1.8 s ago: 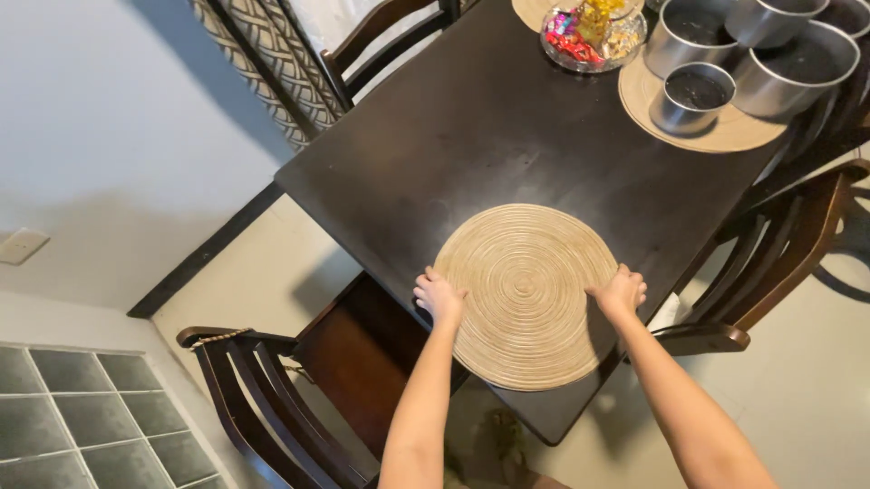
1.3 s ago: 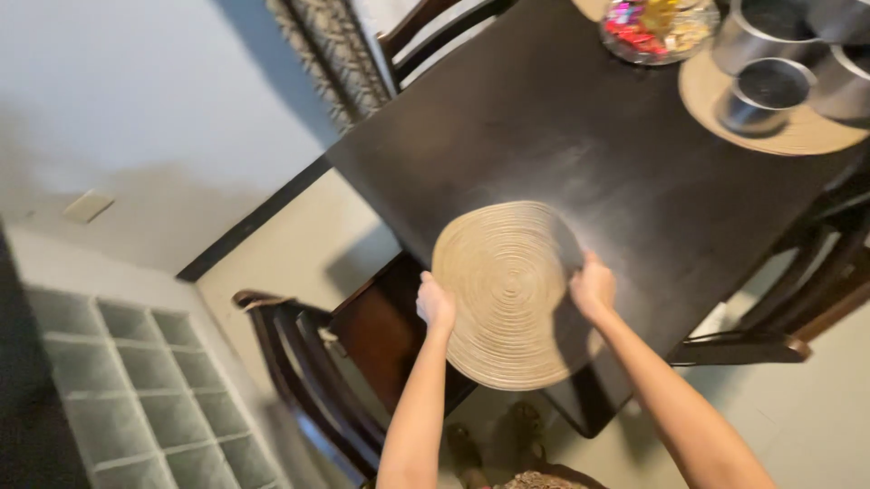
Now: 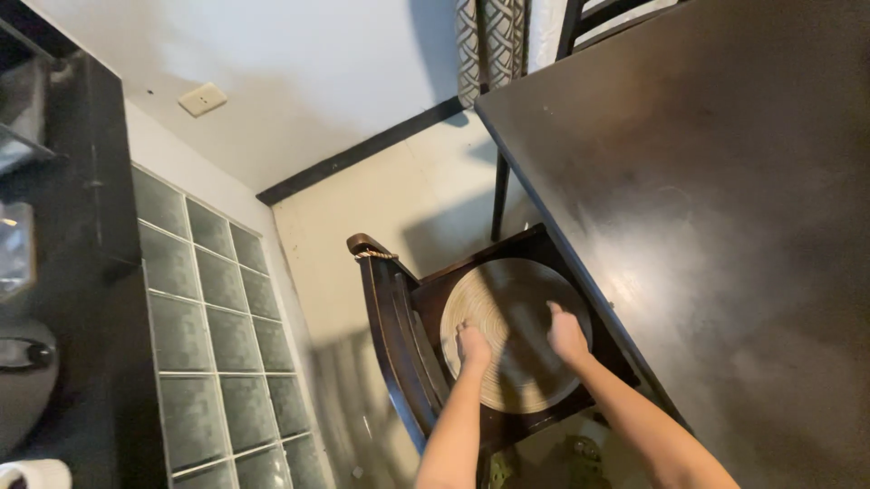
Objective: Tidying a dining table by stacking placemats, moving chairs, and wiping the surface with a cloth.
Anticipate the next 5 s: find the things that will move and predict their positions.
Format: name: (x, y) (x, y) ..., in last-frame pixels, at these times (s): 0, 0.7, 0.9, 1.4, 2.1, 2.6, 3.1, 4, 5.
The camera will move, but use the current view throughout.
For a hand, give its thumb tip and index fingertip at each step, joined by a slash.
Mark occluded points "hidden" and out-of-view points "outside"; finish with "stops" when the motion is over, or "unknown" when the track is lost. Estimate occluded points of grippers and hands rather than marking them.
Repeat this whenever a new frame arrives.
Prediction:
round woven placemat: (515, 334) (545, 337) stops
dark wooden chair with cord tied on its back: (435, 340) (450, 365) (452, 356) (461, 353) (496, 346) (488, 275) stops
left hand: (481, 338)/(465, 316) (406, 373)/(387, 344) (417, 352)/(382, 325) (428, 353)/(397, 328) (481, 322)/(438, 300) (403, 462)/(371, 443) outside outside unknown
right hand: (558, 328)/(550, 301) (432, 453)/(433, 404) (446, 461)/(431, 401) (452, 454)/(443, 390) (501, 427)/(490, 363) (476, 465)/(464, 418) outside outside unknown

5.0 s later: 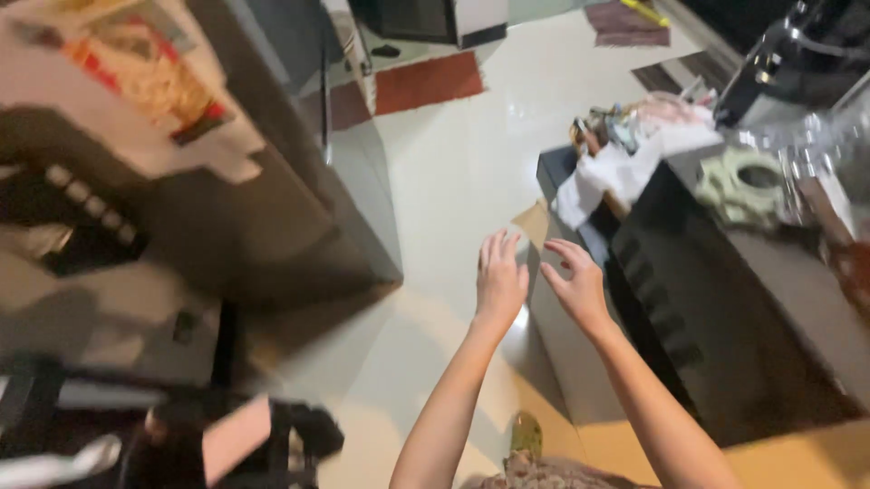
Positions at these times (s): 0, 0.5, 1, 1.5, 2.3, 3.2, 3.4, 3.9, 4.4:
white paper towel: (587, 190) (587, 190) (610, 123) (590, 81) (609, 92) outside outside outside hidden
left hand: (524, 271)/(515, 238) (582, 204)/(578, 155) (599, 121)/(610, 99) (570, 15)/(584, 17) (603, 71)/(601, 83) outside outside outside unknown
right hand: (542, 264)/(547, 242) (583, 190)/(595, 171) (594, 183)/(626, 143) (640, 172)/(658, 140) (637, 133)/(665, 91) outside outside outside unknown

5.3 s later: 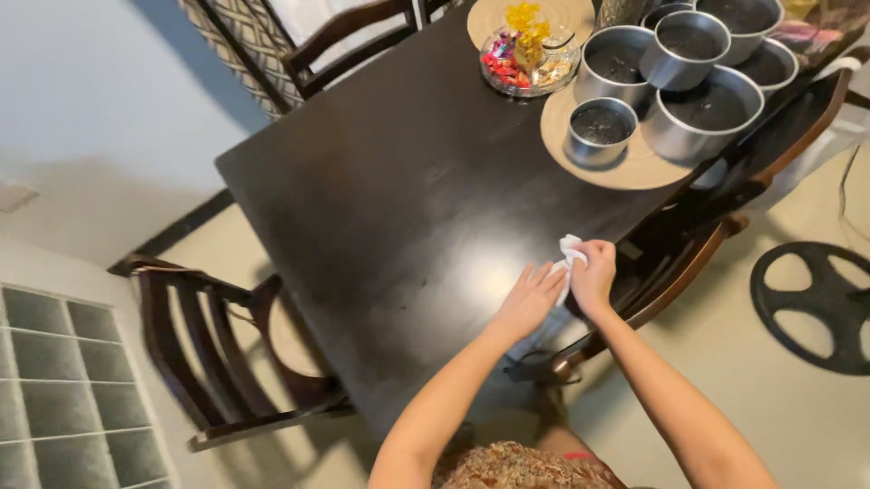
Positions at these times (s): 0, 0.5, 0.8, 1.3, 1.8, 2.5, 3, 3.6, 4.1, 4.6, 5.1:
white paper towel: (567, 261) (567, 250) (563, 229) (535, 181) (512, 148) (437, 229) (431, 256) (418, 243) (409, 234) (423, 197) (399, 181)
left hand: (549, 300)/(562, 277) (604, 296)/(579, 254) (593, 275)/(568, 239) (567, 219)/(544, 193) (549, 169)/(523, 142) (487, 236)/(459, 221) (477, 276)/(444, 263) (440, 277)/(422, 253) (423, 272)/(412, 243) (434, 232)/(424, 204) (420, 206)/(406, 185)
right hand: (580, 258)/(577, 248) (585, 241)/(582, 225) (560, 220)/(575, 200) (534, 174)/(547, 153) (513, 132)/(522, 113) (441, 222)/(426, 202) (441, 253)/(424, 231) (415, 243)/(437, 211) (412, 227)/(445, 203) (419, 187)/(453, 161) (395, 178)/(406, 144)

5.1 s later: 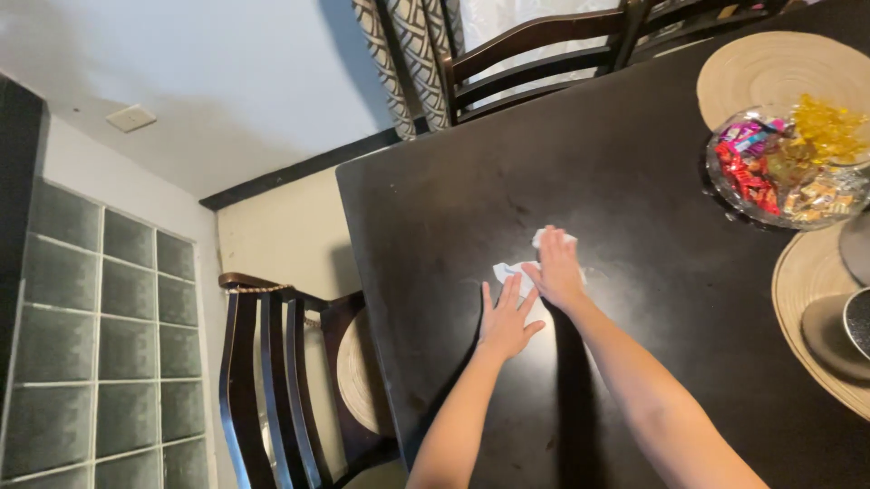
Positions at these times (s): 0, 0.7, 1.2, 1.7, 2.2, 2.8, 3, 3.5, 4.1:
white paper towel: (527, 276) (477, 314) (492, 252) (433, 218) (391, 299) (469, 276) (468, 229) (414, 183) (422, 310)
left hand: (545, 323)/(536, 287) (480, 369)/(473, 330) (495, 302)/(487, 266) (461, 261)/(438, 237) (406, 343)/(394, 317) (462, 318)/(455, 282) (461, 268)/(457, 235) (413, 219)/(404, 192) (429, 357)/(419, 326)
right hand: (522, 266)/(550, 230) (482, 326)/(488, 298) (501, 261)/(506, 231) (434, 216)/(426, 192) (390, 311)/(382, 282) (462, 290)/(459, 264) (461, 246)/(460, 218) (409, 195)/(400, 173) (428, 326)/(405, 308)

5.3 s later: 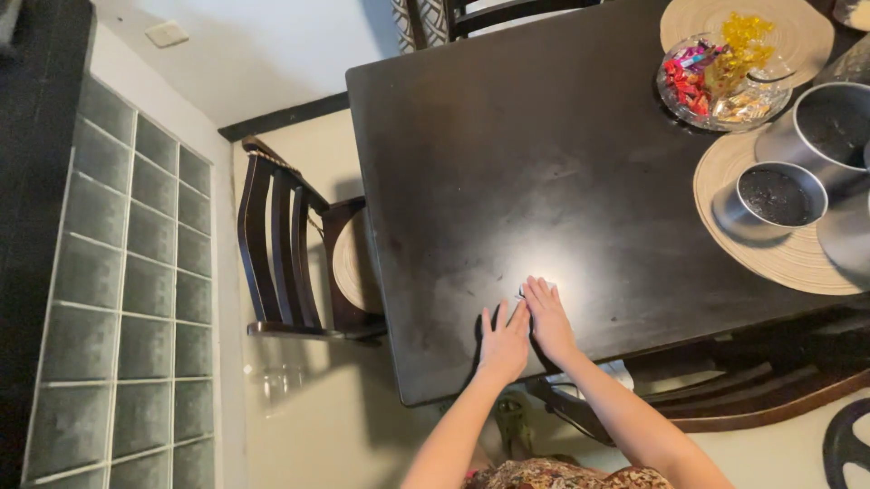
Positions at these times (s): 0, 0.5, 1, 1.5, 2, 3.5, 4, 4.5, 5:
white paper towel: (536, 295) (590, 270) (661, 215) (534, 172) (460, 220) (703, 270) (637, 249) (494, 274) (418, 321)
left hand: (525, 340)/(524, 309) (563, 301)/(578, 276) (633, 243)/(646, 220) (528, 207)/(527, 181) (464, 266)/(456, 237) (680, 300)/(686, 277) (618, 283)/(621, 258) (494, 314)/(492, 290) (384, 332)/(386, 323)
right hand: (532, 311)/(524, 283) (580, 281)/(585, 253) (645, 220)/(657, 197) (528, 182)/(525, 158) (462, 234)/(445, 211) (691, 278)/(696, 252) (621, 260)/(622, 230) (493, 290)/(480, 265) (428, 341)/(397, 318)

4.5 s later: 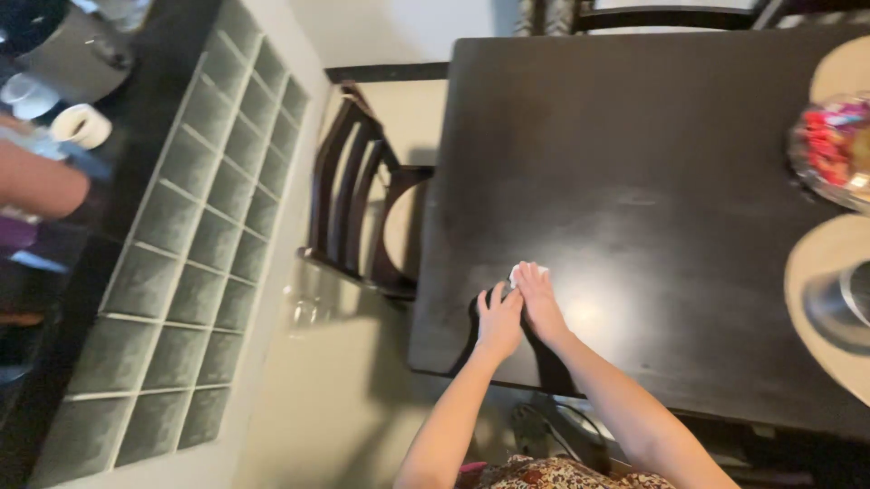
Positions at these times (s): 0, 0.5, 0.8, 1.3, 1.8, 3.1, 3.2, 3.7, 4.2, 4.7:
white paper towel: (527, 280) (441, 299) (420, 304) (372, 378) outside outside outside outside outside outside
left hand: (515, 317)/(520, 294) (407, 298)/(412, 290) (392, 299)/(410, 288) (341, 368)/(348, 352) outside outside outside outside outside outside
right hand: (521, 294)/(517, 266) (443, 320)/(423, 289) (420, 321)/(400, 299) (368, 358)/(354, 354) outside outside outside outside outside outside

